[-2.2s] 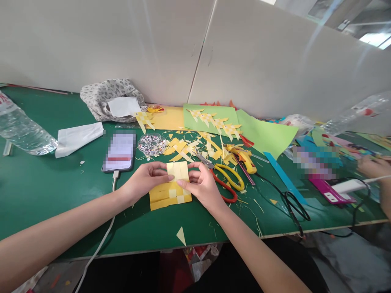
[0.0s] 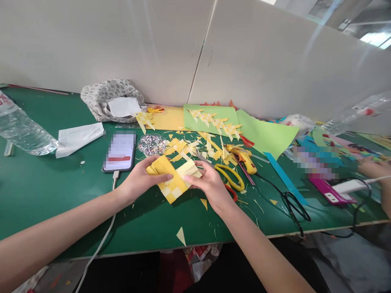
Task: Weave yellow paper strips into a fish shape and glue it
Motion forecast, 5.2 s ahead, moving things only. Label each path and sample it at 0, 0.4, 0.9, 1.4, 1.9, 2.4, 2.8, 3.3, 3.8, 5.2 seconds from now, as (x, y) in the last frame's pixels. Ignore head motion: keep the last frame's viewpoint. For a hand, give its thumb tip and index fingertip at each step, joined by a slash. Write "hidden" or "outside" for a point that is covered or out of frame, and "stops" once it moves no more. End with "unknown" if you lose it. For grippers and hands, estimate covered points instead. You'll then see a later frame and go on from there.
woven yellow paper strips: (173, 179) (175, 187) (177, 172) (180, 181) (182, 181) (184, 183) (186, 186) (187, 186) (186, 187) (178, 185)
left hand: (174, 175)/(168, 161) (176, 182)/(171, 165) (178, 183)/(175, 166) (177, 191)/(177, 173) (178, 190)/(176, 174) (178, 193)/(175, 170) (178, 191)/(178, 168) (174, 179)/(175, 175) (176, 178)/(175, 177) (176, 182)/(170, 187)
right hand: (185, 176)/(190, 164) (180, 189)/(184, 177) (182, 177)/(190, 168) (179, 182)/(181, 177) (180, 180)/(179, 170) (180, 177)/(186, 159) (182, 170)/(187, 154) (185, 172)/(188, 155) (182, 172)/(186, 156) (181, 179)/(186, 157)

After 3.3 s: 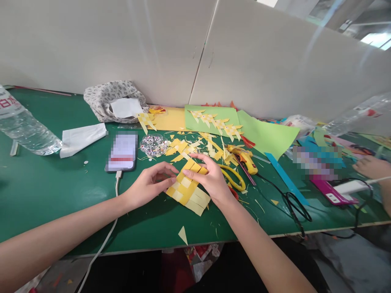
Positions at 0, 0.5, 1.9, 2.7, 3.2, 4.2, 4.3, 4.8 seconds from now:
woven yellow paper strips: (188, 186) (188, 187) (180, 185) (176, 181) (177, 186) (177, 187) stops
left hand: (176, 179)/(177, 175) (178, 178)/(176, 177) (178, 182)/(172, 187) (179, 180)/(179, 177) (169, 183)/(180, 187) (175, 173)/(175, 172) stops
right hand: (186, 172)/(190, 156) (184, 173)/(188, 156) (183, 179)/(188, 158) (188, 170)/(195, 157) (190, 168)/(188, 159) (185, 179)/(190, 161) stops

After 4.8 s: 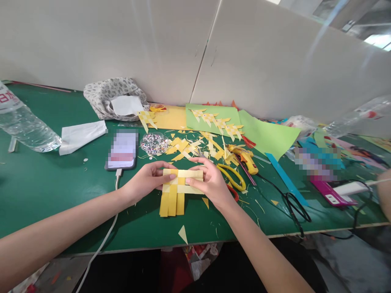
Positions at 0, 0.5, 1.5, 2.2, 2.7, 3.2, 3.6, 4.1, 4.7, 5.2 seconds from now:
woven yellow paper strips: (178, 188) (178, 187) (178, 190) (179, 194) (182, 194) stops
left hand: (177, 175)/(177, 172) (178, 173)/(176, 171) (179, 177)/(179, 173) (178, 177)/(176, 177) (179, 176)/(178, 177) (180, 179)/(179, 182) (180, 179)/(181, 183) (181, 179)/(182, 182) (180, 181)/(180, 184) (179, 179)/(178, 182)

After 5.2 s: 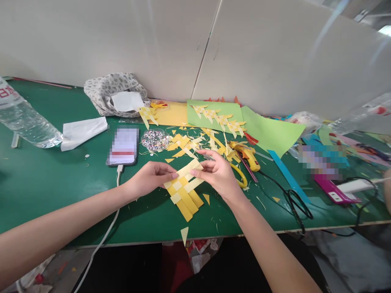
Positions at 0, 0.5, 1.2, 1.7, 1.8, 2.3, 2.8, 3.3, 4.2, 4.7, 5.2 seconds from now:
woven yellow paper strips: (184, 190) (185, 190) (182, 181) (182, 182) (182, 182) (181, 180) (179, 180) (179, 183) (178, 177) (176, 172) (176, 171)
left hand: (180, 175)/(179, 179) (182, 180)/(176, 182) (181, 178)/(177, 176) (181, 183)/(178, 178) (181, 184)/(178, 178) (183, 183)/(182, 170) (182, 180)/(181, 173) (182, 177)/(181, 177) (180, 171)/(176, 171) (177, 166)/(175, 166) (176, 163)/(174, 162)
right hand: (191, 173)/(197, 152) (185, 178)/(190, 156) (188, 176)/(193, 153) (186, 176)/(193, 154) (185, 175)/(193, 154) (185, 173)/(191, 156) (183, 176)/(189, 157) (185, 178)/(189, 156) (190, 173)/(198, 150) (195, 167)/(203, 149) (193, 166)/(203, 151)

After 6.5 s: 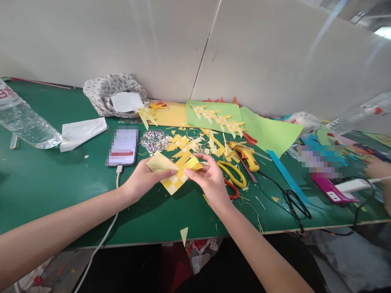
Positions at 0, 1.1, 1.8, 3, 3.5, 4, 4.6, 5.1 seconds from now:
woven yellow paper strips: (175, 173) (177, 182) (175, 176) (172, 171) (174, 177) (174, 180) (175, 182) (176, 183)
left hand: (177, 171)/(174, 167) (180, 182)/(179, 175) (179, 175)/(174, 167) (177, 172)/(170, 163) (179, 177)/(173, 169) (180, 182)/(174, 172) (180, 176)/(174, 173) (175, 171)/(174, 161)
right hand: (187, 169)/(196, 156) (186, 174)/(193, 156) (186, 173)/(195, 153) (181, 176)/(192, 155) (181, 176)/(192, 155) (182, 176)/(191, 153) (182, 177)/(189, 157) (183, 180)/(187, 161)

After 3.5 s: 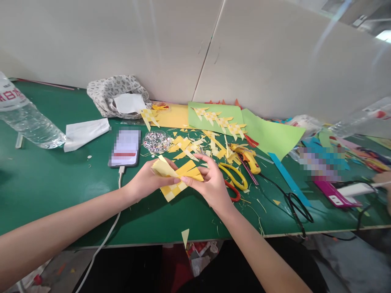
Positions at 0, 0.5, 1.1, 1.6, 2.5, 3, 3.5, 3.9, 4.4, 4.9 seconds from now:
woven yellow paper strips: (176, 178) (176, 181) (177, 183) (178, 184) (183, 179) stops
left hand: (181, 179)/(175, 171) (182, 184)/(176, 174) (182, 177)/(176, 174) (176, 173)/(176, 162) (176, 187)/(181, 186) (172, 186)/(177, 189) (183, 186)/(177, 185) (183, 186)/(177, 184) (181, 181)/(176, 186) (181, 181)/(176, 187)
right hand: (183, 178)/(194, 156) (184, 178)/(193, 155) (184, 178)/(191, 158) (185, 182)/(189, 162) (193, 179)/(196, 163) (198, 182)/(202, 183) (194, 179)/(204, 186) (196, 176)/(201, 183) (247, 153)/(248, 154) (216, 148)/(210, 146)

